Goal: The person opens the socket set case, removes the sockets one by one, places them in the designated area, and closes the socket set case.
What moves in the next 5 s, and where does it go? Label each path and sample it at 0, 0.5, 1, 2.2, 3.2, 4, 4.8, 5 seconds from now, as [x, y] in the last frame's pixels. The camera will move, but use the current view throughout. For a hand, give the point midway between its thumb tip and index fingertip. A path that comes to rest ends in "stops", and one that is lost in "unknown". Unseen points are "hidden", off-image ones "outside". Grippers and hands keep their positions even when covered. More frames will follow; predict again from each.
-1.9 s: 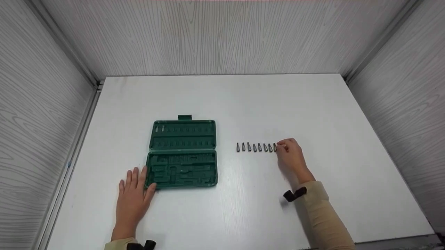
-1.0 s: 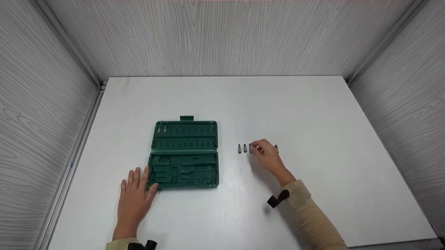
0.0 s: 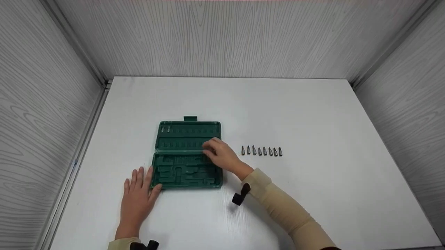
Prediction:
small metal bit socket: [169, 129] [169, 129] [169, 129] [169, 128] [169, 126] [186, 136] [214, 149] [223, 150]
right hand: [200, 146] [176, 138] [167, 128] [165, 125] [166, 122] [183, 135] [211, 147] [220, 148]

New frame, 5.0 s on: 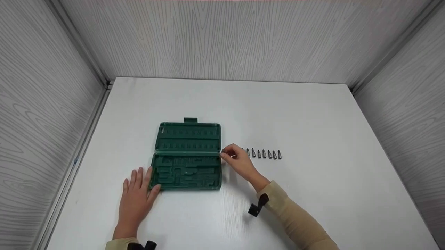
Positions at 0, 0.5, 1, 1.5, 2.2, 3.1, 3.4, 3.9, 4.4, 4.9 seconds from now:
small metal bit socket: [222, 152] [247, 158] [281, 156] [285, 156] stops
right hand: [219, 150] [244, 156] [277, 153] [283, 153] [285, 149] [242, 153] [231, 153] [207, 148] [185, 141] [167, 132]

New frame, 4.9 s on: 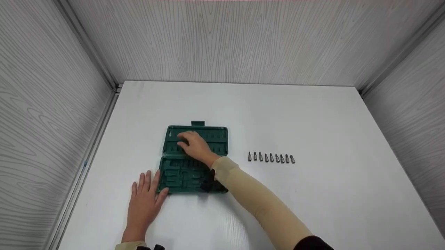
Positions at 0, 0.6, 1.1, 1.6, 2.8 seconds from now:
right hand: [175, 136] [166, 130] stops

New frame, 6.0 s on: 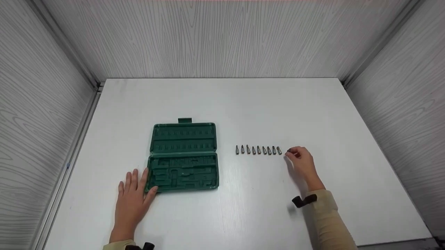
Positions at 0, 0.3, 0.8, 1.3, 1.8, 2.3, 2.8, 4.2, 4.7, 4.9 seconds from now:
right hand: [284, 149] [284, 148] [283, 145] [285, 140] [256, 136] [230, 131] [214, 121] [208, 117] [204, 135] [205, 144]

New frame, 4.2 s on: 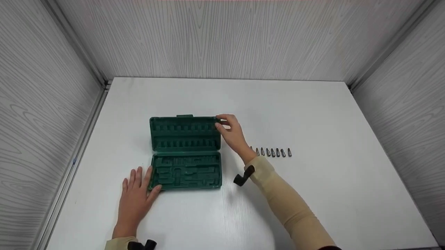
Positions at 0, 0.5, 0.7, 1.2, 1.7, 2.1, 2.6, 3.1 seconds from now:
green plastic socket set case: [186, 154] [184, 162] [184, 166] [183, 169] stops
right hand: [213, 117] [209, 135] [210, 144] [206, 166] [204, 181] [198, 176] [184, 176] [185, 176]

